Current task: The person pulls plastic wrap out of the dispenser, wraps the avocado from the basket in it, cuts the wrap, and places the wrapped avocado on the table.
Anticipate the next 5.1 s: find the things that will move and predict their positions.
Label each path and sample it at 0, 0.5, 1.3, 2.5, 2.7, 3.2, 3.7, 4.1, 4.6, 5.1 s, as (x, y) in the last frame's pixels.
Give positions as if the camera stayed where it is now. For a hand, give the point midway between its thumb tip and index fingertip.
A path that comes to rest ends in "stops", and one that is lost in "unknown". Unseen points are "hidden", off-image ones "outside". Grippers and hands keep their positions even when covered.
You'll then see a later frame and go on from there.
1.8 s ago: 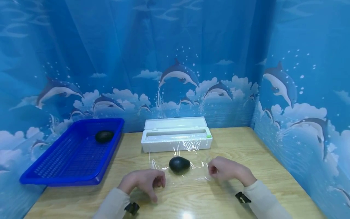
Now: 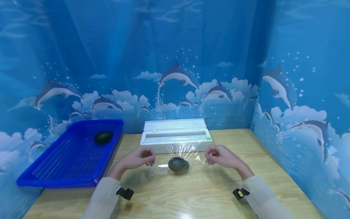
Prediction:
left hand: (154, 159) (154, 158) (172, 164) (175, 164) (174, 164) (178, 160) (177, 160) (178, 160) (178, 161) (176, 163)
right hand: (206, 158) (205, 155) (203, 158) (177, 163) (178, 163) (177, 160) (177, 162) (177, 159) (178, 161) (179, 162)

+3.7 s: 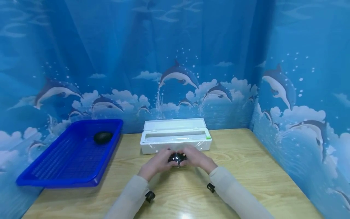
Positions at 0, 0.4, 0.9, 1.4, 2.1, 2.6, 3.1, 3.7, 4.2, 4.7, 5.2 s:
left hand: (177, 160) (178, 159) (178, 160) (176, 162) (172, 156) (166, 150) (166, 151) (166, 152) (166, 151) (169, 150) (174, 146)
right hand: (177, 161) (177, 159) (178, 161) (179, 161) (197, 145) (205, 138) (204, 139) (205, 138) stops

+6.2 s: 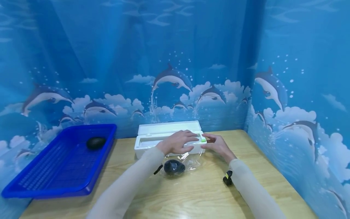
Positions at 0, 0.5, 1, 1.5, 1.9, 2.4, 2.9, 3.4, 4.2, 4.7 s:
green cutter slider: (203, 141) (203, 141) hidden hidden hidden hidden hidden hidden hidden (180, 142)
left hand: (196, 143) (199, 144) (204, 145) (202, 144) (202, 143) (200, 143) (201, 145) (197, 145) (190, 145) (180, 146)

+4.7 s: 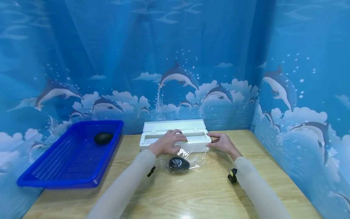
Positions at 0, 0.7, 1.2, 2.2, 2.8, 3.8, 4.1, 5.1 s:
green cutter slider: (185, 141) hidden hidden hidden hidden hidden hidden (143, 143)
left hand: (185, 144) (177, 145) (172, 146) (167, 146) (161, 146) (148, 146) (145, 146) (173, 164)

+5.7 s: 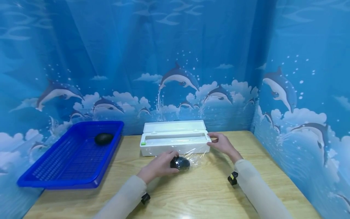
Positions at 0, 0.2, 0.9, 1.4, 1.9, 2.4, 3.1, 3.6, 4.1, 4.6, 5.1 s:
dark green avocado: (180, 163) (180, 166) (179, 167) (177, 167) (176, 167) stops
clear plastic wrap sheet: (182, 159) (182, 161) (180, 163) (177, 164) (176, 164) (176, 165) (177, 165) (177, 166) (176, 167) stops
left hand: (179, 165) (179, 166) (177, 167) (176, 169) (175, 170) (174, 170) (175, 168) (175, 169) (175, 167) (175, 170) (174, 170)
right hand: (207, 139) (207, 139) (188, 152) (181, 167) (178, 168) (177, 168) (177, 166) (177, 165) (177, 168) stops

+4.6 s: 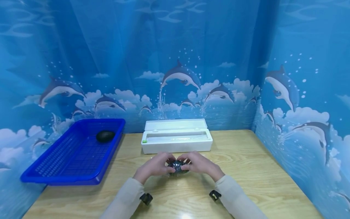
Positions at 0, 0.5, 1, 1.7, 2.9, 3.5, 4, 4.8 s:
clear plastic wrap sheet: (177, 165) (177, 167) (177, 166) (177, 165) (185, 171) (185, 173) (180, 179) (176, 179)
left hand: (176, 168) (175, 168) (174, 166) (174, 164) stops

